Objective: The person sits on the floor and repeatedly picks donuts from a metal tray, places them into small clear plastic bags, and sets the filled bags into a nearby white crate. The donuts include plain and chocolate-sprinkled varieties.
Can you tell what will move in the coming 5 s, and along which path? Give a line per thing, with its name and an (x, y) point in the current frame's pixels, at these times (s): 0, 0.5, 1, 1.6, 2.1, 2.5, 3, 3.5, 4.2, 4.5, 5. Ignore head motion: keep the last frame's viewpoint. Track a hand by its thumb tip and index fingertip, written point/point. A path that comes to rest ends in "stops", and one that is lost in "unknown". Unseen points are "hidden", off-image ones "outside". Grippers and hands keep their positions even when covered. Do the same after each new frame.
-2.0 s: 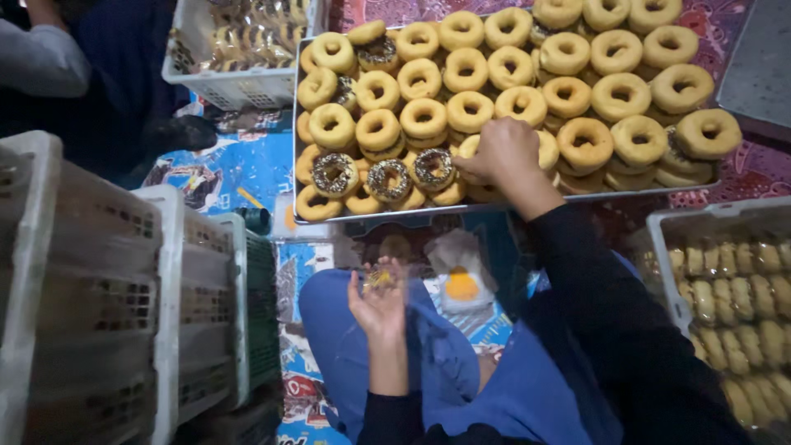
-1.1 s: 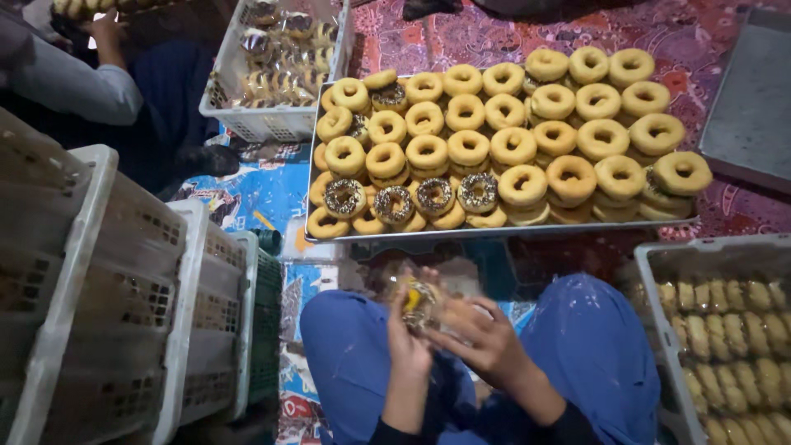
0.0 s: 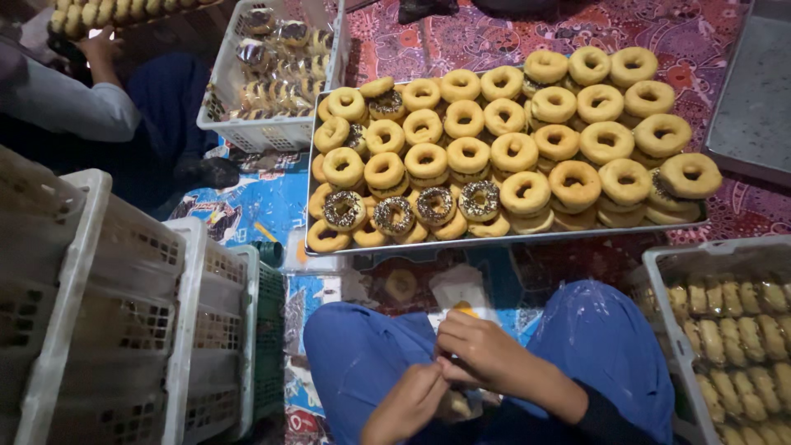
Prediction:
chocolate-sprinkled donut: (455, 402) (381, 335) (438, 345) (440, 365) (424, 361) (413, 367) (403, 369) (354, 348) (400, 275) (401, 270) (394, 285)
clear plastic bag with yellow logo: (457, 396) (375, 333) (434, 338) (437, 357) (423, 355) (412, 358) (402, 359) (358, 352) (400, 278) (401, 273) (394, 287)
left hand: (450, 374)/(447, 378) (350, 331)/(353, 306) (393, 318)/(411, 300) (411, 323)/(417, 321) (396, 320)/(397, 319) (382, 323)/(383, 321) (372, 325)/(372, 323) (336, 363)/(334, 369) (396, 286)/(388, 285) (413, 285)/(398, 250) (448, 309)/(432, 291)
right hand: (438, 367)/(446, 351) (527, 297)/(513, 274) (422, 356)/(432, 300) (429, 359)/(432, 314) (448, 326)/(439, 321) (438, 317)/(433, 316) (416, 312)/(416, 314) (399, 350)/(405, 353) (465, 287)/(458, 270) stops

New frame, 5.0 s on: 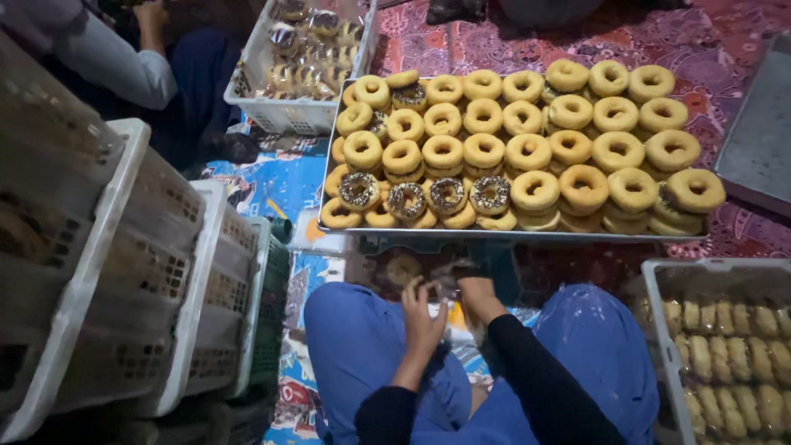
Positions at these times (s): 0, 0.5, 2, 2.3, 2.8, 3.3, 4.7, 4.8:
clear plastic bag with yellow logo: hidden hidden hidden (457, 318) (456, 313) (462, 305) (497, 297) (493, 301)
left hand: (446, 302)/(432, 283) (452, 337)/(450, 317) (444, 321)/(428, 304) (438, 311)/(433, 312) (440, 309)/(443, 309) (448, 313)/(443, 315) (442, 318)/(425, 300) (447, 318)/(426, 289)
right hand: (458, 290)/(454, 274) (457, 283)/(453, 272) (469, 293)/(478, 281) (485, 295)/(500, 298) (465, 292)/(460, 301) (474, 295)/(478, 281) (510, 274)/(522, 264) (503, 282)/(512, 269)

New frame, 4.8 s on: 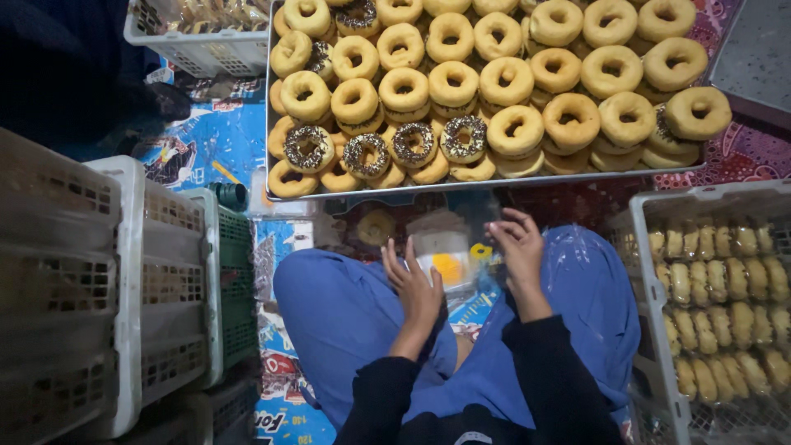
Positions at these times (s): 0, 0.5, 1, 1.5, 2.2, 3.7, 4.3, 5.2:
chocolate-sprinkled donut: (515, 130) (515, 130) (515, 130) (515, 130) (515, 130) (515, 130) (511, 134) (425, 247)
clear plastic bag with yellow logo: (482, 251) (454, 280) (451, 274) (442, 276) (459, 289) (460, 263) (369, 232) (430, 254)
left hand: (433, 272)/(408, 245) (446, 253)/(463, 260) (438, 259)/(456, 266) (415, 253)/(439, 254) (446, 276)/(455, 266) (418, 224)/(433, 209) (340, 228)/(357, 221) (413, 250)/(433, 208)
right hand: (492, 231)/(503, 215) (459, 291)/(458, 273) (457, 299)/(452, 280) (462, 295)/(443, 266) (451, 315)/(455, 276) (433, 294)/(438, 254) (505, 166)/(521, 118) (458, 285)/(462, 269)

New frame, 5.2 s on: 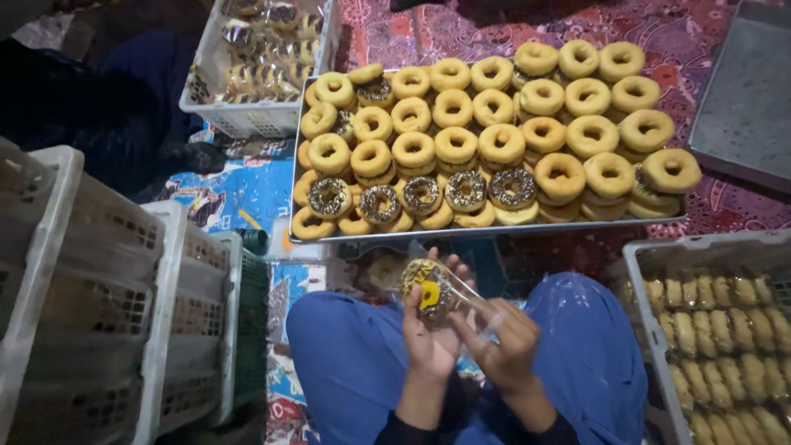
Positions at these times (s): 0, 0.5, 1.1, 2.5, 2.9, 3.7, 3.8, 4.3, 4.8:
chocolate-sprinkled donut: (428, 288) (466, 367) (460, 391) (338, 285) (356, 379) (364, 299) (376, 282) (378, 290) (380, 297)
clear plastic bag with yellow logo: (433, 292) (463, 362) (464, 390) (346, 291) (357, 376) (364, 303) (376, 287) (394, 303) (380, 299)
left hand: (417, 288)/(435, 252) (440, 313)/(452, 308) (460, 365)/(455, 367) (321, 309)/(324, 306) (324, 340)/(324, 343) (351, 304)/(342, 301) (362, 284)/(356, 285) (383, 285)/(364, 273) (371, 273)/(376, 293)
right hand: (459, 321)/(462, 304) (469, 355)/(461, 326) (467, 371)/(459, 348) (397, 291)/(399, 295) (363, 346)/(364, 348) (470, 340)/(464, 349) (481, 320)/(469, 317) (504, 319)/(496, 301) (382, 279)/(383, 283)

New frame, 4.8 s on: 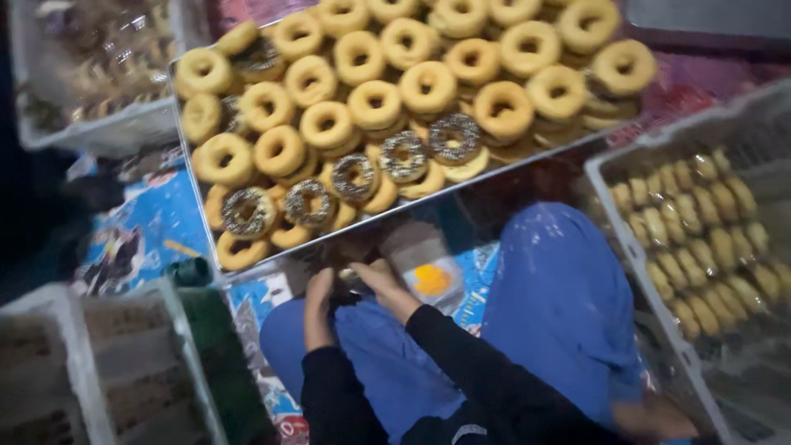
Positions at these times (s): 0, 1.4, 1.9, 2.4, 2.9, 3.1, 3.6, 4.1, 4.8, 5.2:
chocolate-sprinkled donut: (503, 109) (503, 109) (503, 109) (503, 109) (503, 109) (503, 109) (503, 109) (503, 109) (503, 109) (523, 105)
clear plastic bag with yellow logo: hidden hidden hidden hidden (426, 271) (425, 269) (427, 269) (437, 288) (479, 251) (348, 275)
left hand: (334, 254)/(345, 271) (511, 313)/(508, 276) (425, 303)/(418, 284) (362, 331)/(358, 319) (424, 288)/(407, 273) (418, 278)/(408, 278) (420, 273)/(411, 280) (422, 263)/(436, 264) (448, 303)/(417, 268) (317, 276)/(327, 269)
right hand: (345, 260)/(348, 261) (685, 401)/(717, 384) (753, 319)/(759, 303) (400, 238)/(398, 237) (415, 234)/(412, 229) (419, 249)/(427, 239) (428, 243)/(433, 239) (439, 303)/(432, 277) (436, 297)/(427, 262) (501, 125)/(553, 111)

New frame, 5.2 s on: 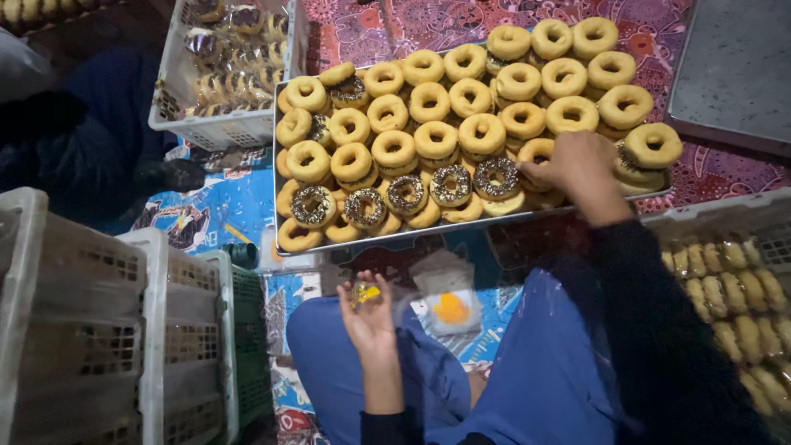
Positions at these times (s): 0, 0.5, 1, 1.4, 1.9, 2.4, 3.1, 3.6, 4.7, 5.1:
chocolate-sprinkled donut: (540, 159) (445, 305) (403, 294) (412, 309) (460, 391) (412, 367) (407, 366) (367, 360) (380, 291) (374, 287)
clear plastic bag with yellow logo: (365, 294) (385, 279) (391, 283) (409, 307) (458, 386) (410, 365) (406, 368) (368, 363) (380, 294) (374, 290)
left hand: (337, 290)/(347, 286) (363, 280)/(371, 269) (390, 284)/(392, 247) (403, 304)/(411, 282) (453, 356)/(459, 359) (394, 344)/(412, 334) (380, 328)/(386, 326) (333, 324)/(335, 324) (369, 298)/(363, 303) (411, 303)/(404, 298)
right hand: (517, 173)/(566, 166) (453, 332)/(467, 283) (430, 313)/(438, 290) (439, 362)/(431, 359) (456, 357)/(437, 333) (490, 280)/(490, 275) (405, 351)/(399, 317) (376, 330)/(368, 302) (452, 299)/(458, 292) (456, 294)/(458, 282)

